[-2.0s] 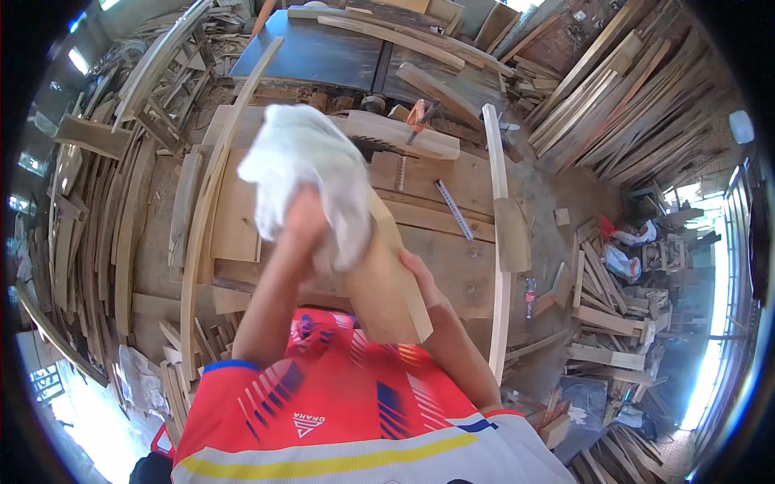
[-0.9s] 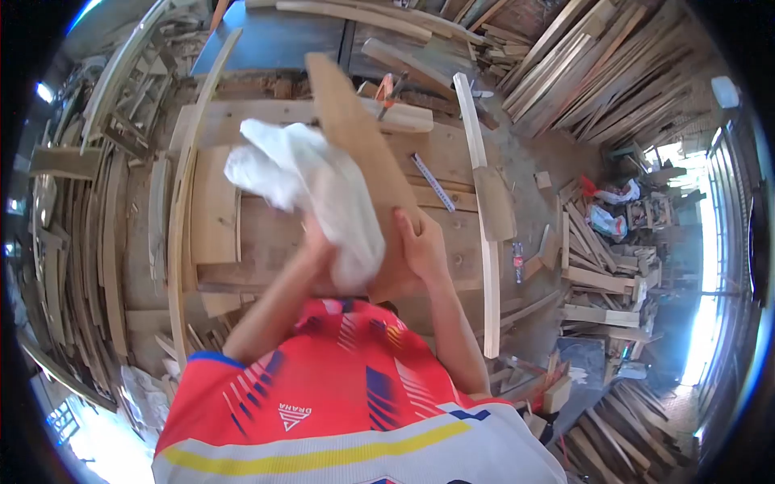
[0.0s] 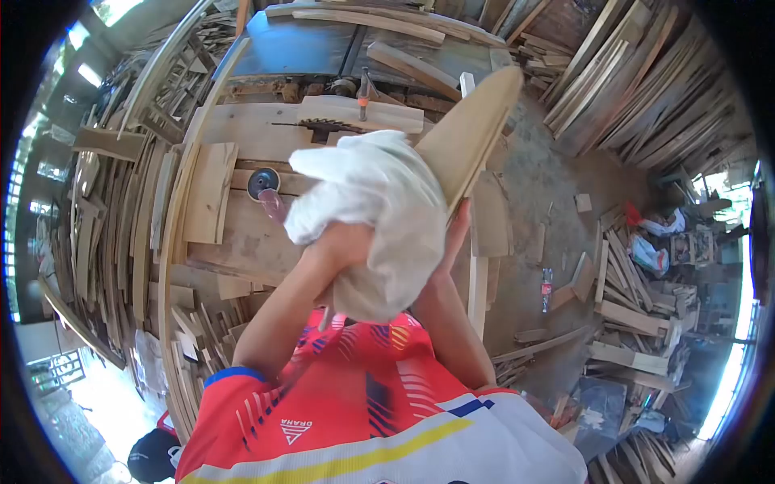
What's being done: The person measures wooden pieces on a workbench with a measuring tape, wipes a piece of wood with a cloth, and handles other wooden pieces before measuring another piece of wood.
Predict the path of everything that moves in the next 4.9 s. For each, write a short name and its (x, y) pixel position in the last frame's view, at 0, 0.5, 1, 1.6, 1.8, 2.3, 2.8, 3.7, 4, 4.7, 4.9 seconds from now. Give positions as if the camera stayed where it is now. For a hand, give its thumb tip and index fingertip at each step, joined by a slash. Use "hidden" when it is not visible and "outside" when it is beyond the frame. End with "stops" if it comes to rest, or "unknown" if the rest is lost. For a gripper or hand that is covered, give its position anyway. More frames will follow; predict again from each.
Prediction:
white cloth: (378, 212) (374, 283) (378, 262) (398, 264) (408, 265) (410, 268) (343, 273) (328, 225) (352, 218) stops
tapered wooden board: (460, 145) (469, 191) (458, 168) (464, 181) (456, 168) (495, 177) (493, 187) (493, 196) stops
round black sanding disc: (263, 183) (263, 183) (263, 183) (263, 183) (263, 183) (263, 183) (263, 183) (263, 183) (263, 183) (266, 122) (263, 123)
reddish sandpaper piece: (272, 204) (272, 204) (272, 204) (272, 204) (272, 204) (272, 204) (272, 204) (272, 204) (272, 204) (272, 204) (293, 184)
left hand: (394, 247)/(389, 220) (375, 269)/(387, 254) (430, 302)/(428, 261) (423, 319)/(421, 272) (421, 312)/(422, 268) (408, 320)/(412, 286) (343, 299)/(328, 263) (266, 221)/(269, 220) (258, 192)/(252, 176) (263, 122)/(261, 110) (279, 181)/(288, 170)
right hand: (477, 195)/(415, 164) (508, 172)/(440, 143) (463, 178)/(419, 179) (502, 190)/(438, 174) (492, 181)/(431, 170) (517, 178)/(476, 169) (480, 202)/(519, 187) (348, 225)/(346, 203) (365, 220)/(374, 204) stops

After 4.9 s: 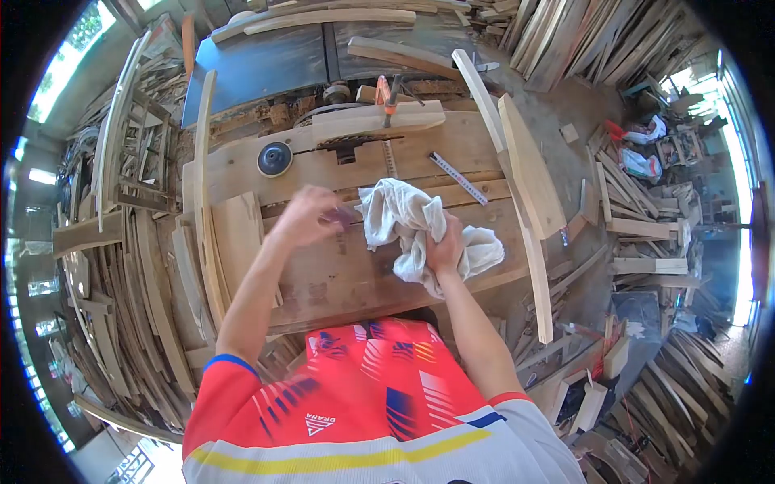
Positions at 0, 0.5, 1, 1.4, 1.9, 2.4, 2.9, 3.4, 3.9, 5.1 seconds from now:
white cloth: (414, 227) (415, 229) (418, 225) (416, 229) (494, 189) (464, 127) (471, 133) stops
reddish sandpaper piece: (341, 215) (324, 193) (306, 168) stops
long curved wooden slat: (202, 206) (202, 206) (202, 206) (202, 206) (202, 206) (202, 206) (202, 206) (201, 245) (200, 245) (202, 228)
left hand: (335, 219)/(340, 205) (329, 195)/(329, 183) (411, 258)/(401, 198) (426, 232)/(413, 221) (402, 235)/(395, 228) (402, 290)/(386, 279) (242, 315)/(225, 311) (214, 293)/(201, 291) (215, 285)/(198, 279) (219, 247)/(193, 248)
right hand: (430, 227)/(440, 212) (430, 227)/(441, 210) (432, 219)/(437, 204) (438, 251)/(452, 185) (514, 194)/(517, 158) (458, 142)/(462, 101) (458, 182)/(458, 174) (453, 186)/(468, 166) unknown

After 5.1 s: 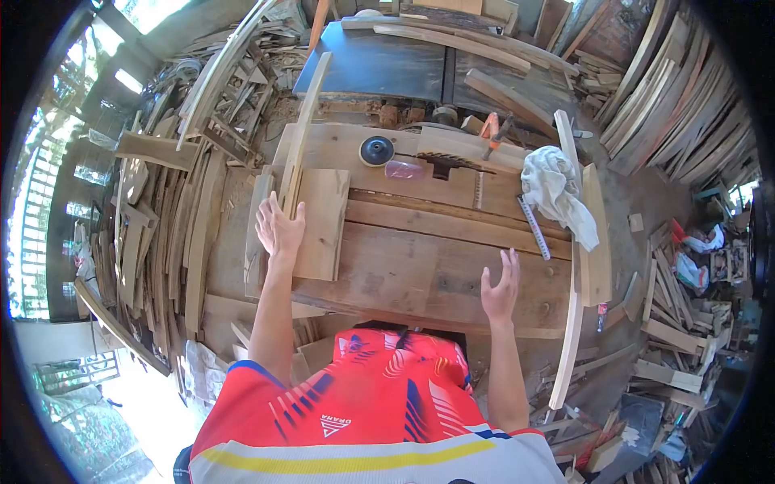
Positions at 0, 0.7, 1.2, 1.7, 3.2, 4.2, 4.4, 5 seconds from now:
measuring tape strip: (534, 227) (534, 227) (534, 227) (534, 226) (529, 252) (522, 281) (520, 282) (515, 282)
long curved wooden slat: (292, 181) (297, 193) (349, 223) (407, 270) (448, 258) (440, 263) (432, 262) (422, 260)
left hand: (303, 205)/(275, 196) (296, 209)/(274, 205) (324, 279)/(306, 277) (281, 357)/(270, 343) (385, 263)/(388, 232) (510, 287)/(518, 272) (508, 281)/(510, 275) (501, 278)/(500, 271)
right hand: (488, 270)/(504, 252) (529, 287)/(539, 273) (520, 281)/(527, 271) (542, 240)/(547, 235) (547, 271)/(545, 266) (538, 287)/(537, 283) stops

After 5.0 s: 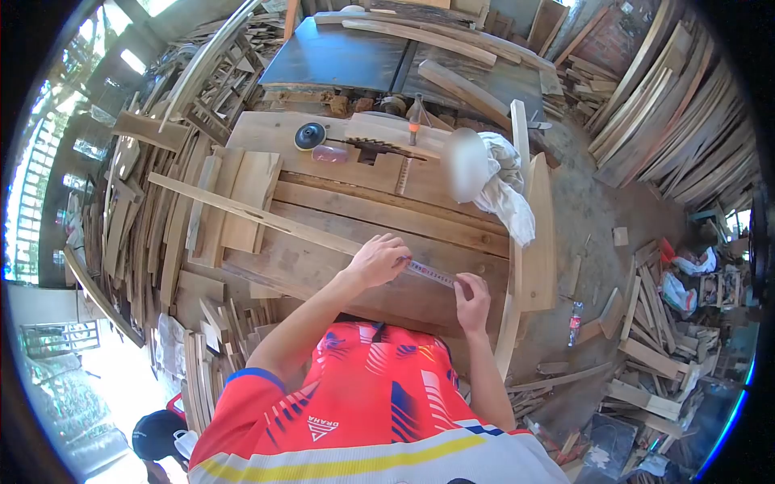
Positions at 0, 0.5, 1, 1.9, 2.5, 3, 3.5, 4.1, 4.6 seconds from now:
measuring tape strip: (427, 272) (431, 274) (435, 274) (438, 275) (448, 259) (471, 251) (473, 247) (428, 227) (399, 221)
long curved wooden slat: (309, 234) (309, 233) (329, 240) (331, 240) (319, 241) (368, 288) (356, 252) (324, 245) (331, 246)
left hand: (407, 265)/(407, 258) (405, 271)/(409, 261) (410, 271)/(413, 261) (415, 275)/(418, 263) (343, 262)/(339, 240) (385, 297)/(369, 286) (359, 266)/(349, 263) (322, 246)/(330, 258) (323, 253)/(328, 270)
right hand: (458, 284)/(460, 278) (458, 288)/(467, 281) (465, 293)/(475, 284) (463, 290)/(471, 279) (473, 282)/(477, 276) (493, 280)/(495, 276) (490, 274)/(488, 270) (471, 260)/(461, 257) (437, 252)/(429, 250)

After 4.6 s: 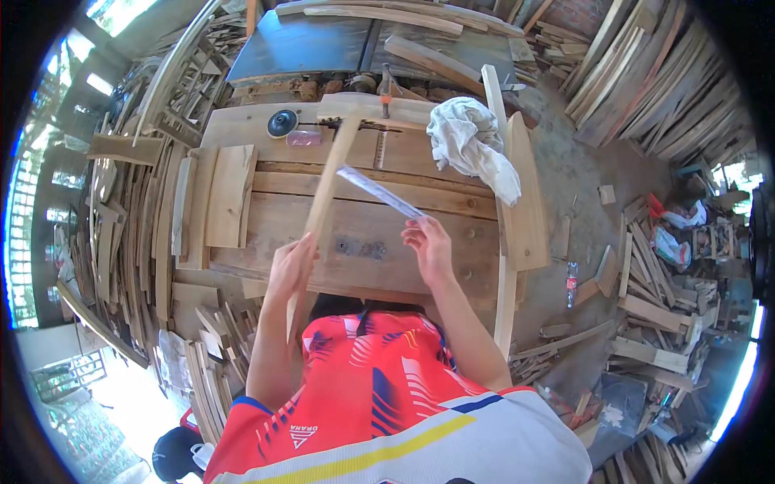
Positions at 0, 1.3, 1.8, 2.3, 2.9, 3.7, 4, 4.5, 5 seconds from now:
long curved wooden slat: (315, 227) (391, 358) (473, 353) (509, 354) (555, 349) (609, 187) (611, 177) (593, 193) (583, 203)
left hand: (307, 235)/(315, 253) (439, 401)/(421, 365) (510, 398)/(498, 374) (546, 384)/(535, 370) (614, 364)/(612, 351) (655, 221)/(655, 209) (649, 201)/(651, 194) (540, 198)/(535, 198) (504, 206)/(495, 201)
right hand: (423, 219)/(415, 218) (477, 375)/(488, 359) (571, 372)/(583, 361) (594, 365)/(602, 352) (621, 365)/(619, 355) (649, 261)/(645, 260) (639, 232)/(636, 236) (601, 200)/(601, 205) (574, 213)/(579, 214)

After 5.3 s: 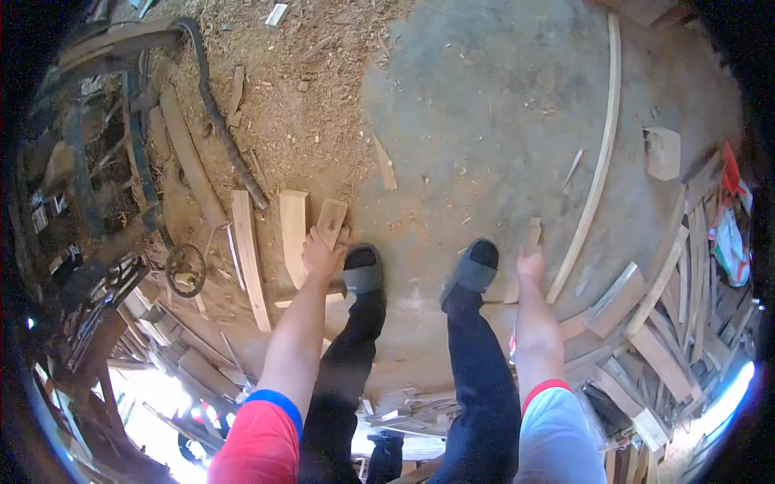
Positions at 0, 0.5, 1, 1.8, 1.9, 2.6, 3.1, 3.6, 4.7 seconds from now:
bundle of short tenoned wood pieces: (325, 240) (291, 245) (295, 232) hidden hidden hidden outside outside outside
short brown wooden slat: (527, 254) (404, 202) (345, 232) hidden hidden hidden outside outside outside
left hand: (341, 249)/(314, 229) (298, 234)/(280, 220) (306, 231)/(272, 219) unknown
right hand: (519, 249)/(535, 248) (395, 196)/(404, 185) (337, 214)/(346, 208) unknown

